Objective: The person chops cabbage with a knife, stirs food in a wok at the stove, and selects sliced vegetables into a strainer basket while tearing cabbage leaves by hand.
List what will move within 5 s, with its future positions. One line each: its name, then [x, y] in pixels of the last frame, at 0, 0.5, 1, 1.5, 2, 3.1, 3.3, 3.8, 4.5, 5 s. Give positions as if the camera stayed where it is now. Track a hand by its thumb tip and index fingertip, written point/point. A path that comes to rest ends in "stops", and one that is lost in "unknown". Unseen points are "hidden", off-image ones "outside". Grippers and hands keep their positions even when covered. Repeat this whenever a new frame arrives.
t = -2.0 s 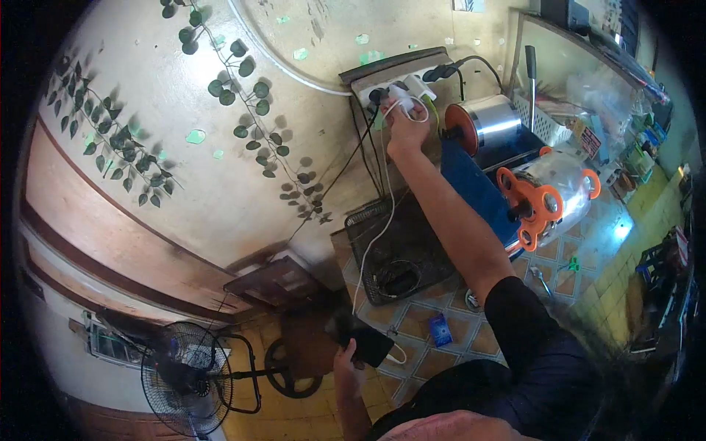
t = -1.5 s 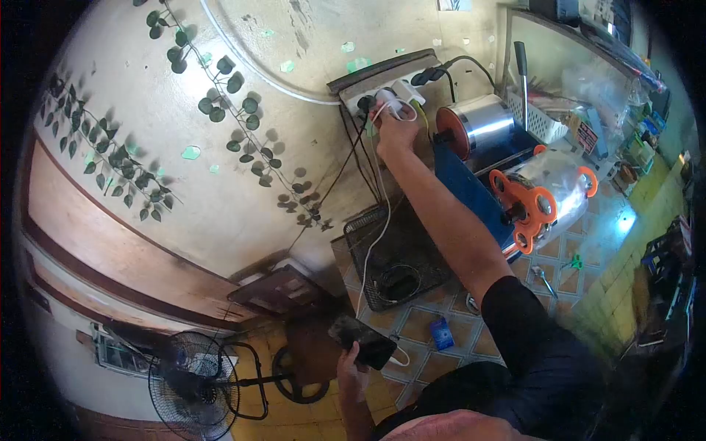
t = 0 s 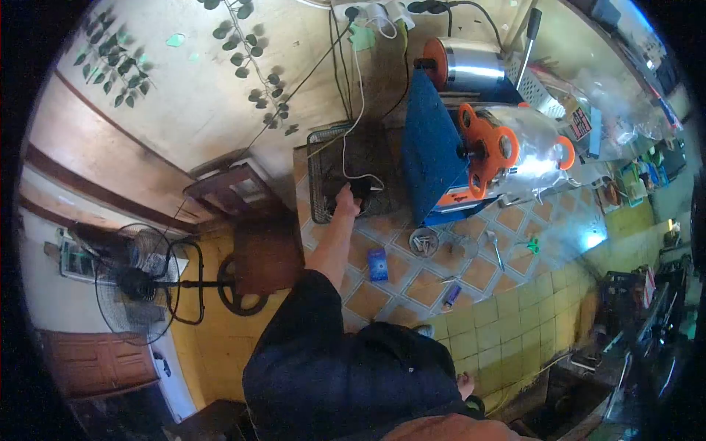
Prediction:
black smartphone: [356, 193] [389, 223] hidden hidden hidden hidden hidden hidden hidden hidden
left hand: [346, 181]/[349, 181] [448, 305]/[451, 309] [589, 304]/[582, 307] [633, 292]/[629, 292] [605, 255]/[602, 256] [639, 218]/[637, 218] [644, 214]/[642, 215] [666, 188]/[664, 187] [666, 177]/[663, 176] [662, 172]/[660, 170]
right hand: [460, 374]/[464, 369] [487, 375]/[489, 377] [575, 350]/[572, 350] [565, 361]/[563, 362] [636, 315]/[636, 314] [672, 232]/[670, 232] [663, 236]/[662, 236] [658, 231]/[657, 232] [665, 176]/[665, 174] [662, 170]/[661, 168]

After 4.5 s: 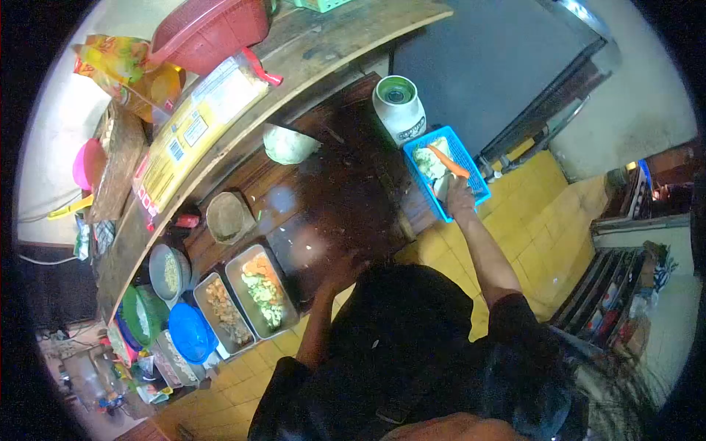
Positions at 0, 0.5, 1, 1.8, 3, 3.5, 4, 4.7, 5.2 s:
small cabbage wedge: [445, 187] [434, 168] [441, 184] [449, 176] [333, 234] [335, 234] [342, 232] [326, 234] [333, 233]
kitchen knife: [399, 215] [399, 215] [399, 215] [399, 215] [384, 212] [335, 227] [342, 225] [336, 230] [347, 235]
left hand: [367, 263]/[363, 253] [346, 244]/[337, 233] [344, 252]/[335, 241] [436, 199]/[426, 188] [335, 243]/[313, 225] [332, 233]/[328, 224] [337, 232]/[337, 224] [322, 232]/[321, 224] [324, 230]/[320, 220]
right hand: [450, 193]/[454, 177] [433, 165]/[435, 157] [443, 199]/[448, 177] [446, 190]/[455, 164] [384, 225]/[392, 209] [352, 255]/[355, 244] [355, 251]/[359, 243] [354, 258]/[361, 247] [358, 261]/[359, 255]

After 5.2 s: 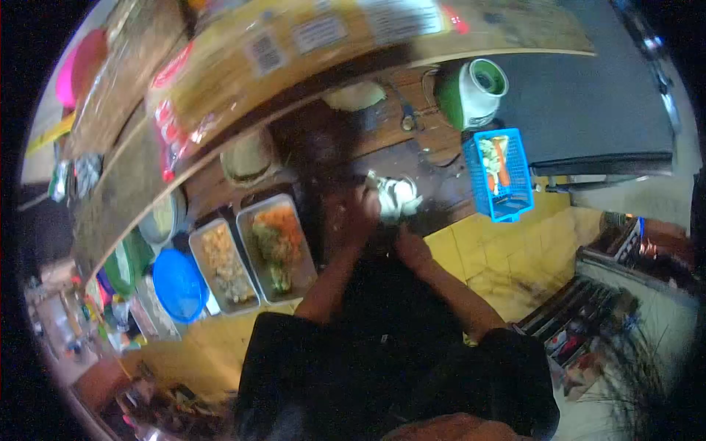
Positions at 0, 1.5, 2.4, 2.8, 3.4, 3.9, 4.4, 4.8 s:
small cabbage wedge: [379, 201] [493, 200] [495, 195] [496, 193] hidden hidden hidden hidden
kitchen knife: [395, 207] hidden hidden [445, 196] hidden hidden hidden hidden
left hand: [375, 197]/[371, 184] [517, 200]/[512, 186] [519, 201]/[517, 191] [394, 224]/[390, 210] [308, 361]/[303, 359] [288, 414]/[281, 416] [246, 413]/[244, 412] [242, 431]/[245, 431]
right hand: [401, 238]/[401, 231] [445, 242]/[441, 229] [454, 246]/[457, 235] [448, 223]/[457, 214] [363, 213]/[372, 199] [268, 386]/[270, 378] [207, 377]/[207, 371] [191, 430]/[190, 428]

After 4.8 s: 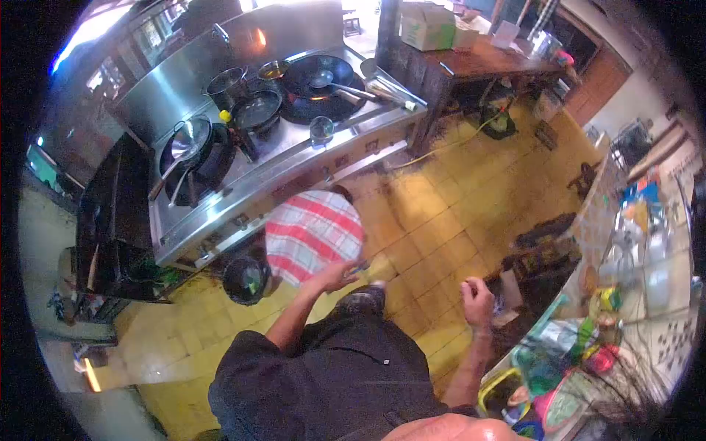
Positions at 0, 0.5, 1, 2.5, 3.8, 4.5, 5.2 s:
long metal ladle: [340, 87] [340, 87] [335, 74] [307, 46] [344, 85] hidden hidden
left hand: [358, 280]/[357, 265] [375, 162]/[368, 153] [330, 179]/[318, 185] [353, 209]/[352, 212] [456, 210]/[458, 215] [475, 217]/[475, 228] [543, 247]/[540, 251]
right hand: [465, 283]/[469, 279] [399, 121]/[399, 120] [356, 76]/[355, 77] [330, 49]/[330, 50] [392, 140]/[392, 144] [404, 181]/[401, 182] [543, 286]/[540, 294]

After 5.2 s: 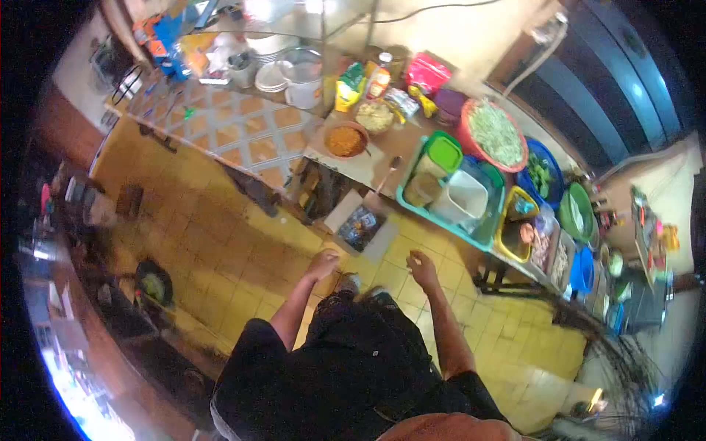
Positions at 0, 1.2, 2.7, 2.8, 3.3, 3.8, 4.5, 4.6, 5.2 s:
metal spoon: hidden [381, 97] [376, 118] [376, 114] [375, 121] [375, 109] [374, 109] [376, 114] [424, 174]
left hand: [339, 259]/[338, 255] [273, 187]/[276, 193] [242, 232]/[249, 237] [245, 232]/[252, 236] [249, 220]/[255, 225] [246, 221]/[250, 224] [250, 201]/[255, 204] [250, 204]/[255, 207] [267, 227]/[271, 233]
right hand: [407, 258]/[412, 251] [385, 105]/[388, 102] [391, 113]/[389, 117] [382, 115]/[389, 118] [389, 119]/[391, 121] [381, 113]/[384, 114] [375, 111]/[378, 116] [383, 116]/[384, 120] [435, 195]/[432, 194]

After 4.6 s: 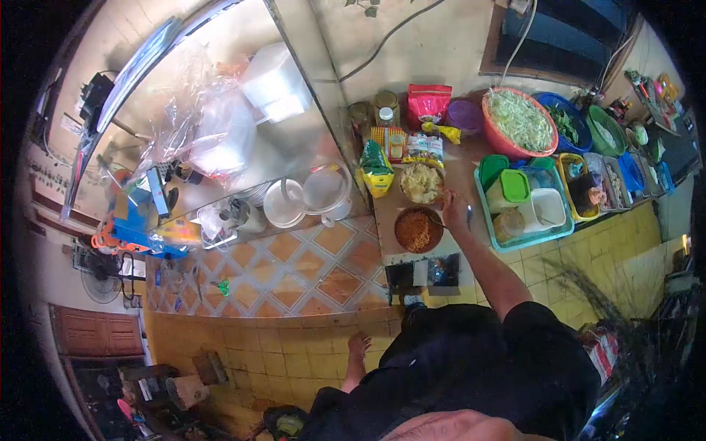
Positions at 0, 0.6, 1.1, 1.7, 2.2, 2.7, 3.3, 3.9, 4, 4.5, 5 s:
metal spoon: [436, 191] [533, 238] [595, 435] outside [565, 338] [453, 211] hidden hidden hidden hidden hidden
left hand: [359, 332]/[363, 330] [386, 337]/[391, 337] [490, 345]/[487, 349] [520, 356]/[520, 352] [557, 346]/[555, 343] [457, 221]/[461, 222] [452, 185]/[449, 182] [473, 203]/[469, 193] [458, 203]/[454, 191] [571, 166]/[561, 155] [522, 233]/[515, 228]
right hand: [446, 191]/[445, 192] [550, 250]/[545, 249] outside/[587, 440] outside [574, 349]/[572, 342] [548, 300]/[546, 292] [612, 192]/[615, 183] [603, 169]/[603, 162] [607, 167]/[605, 166] [598, 195]/[596, 190] [600, 197]/[602, 194]

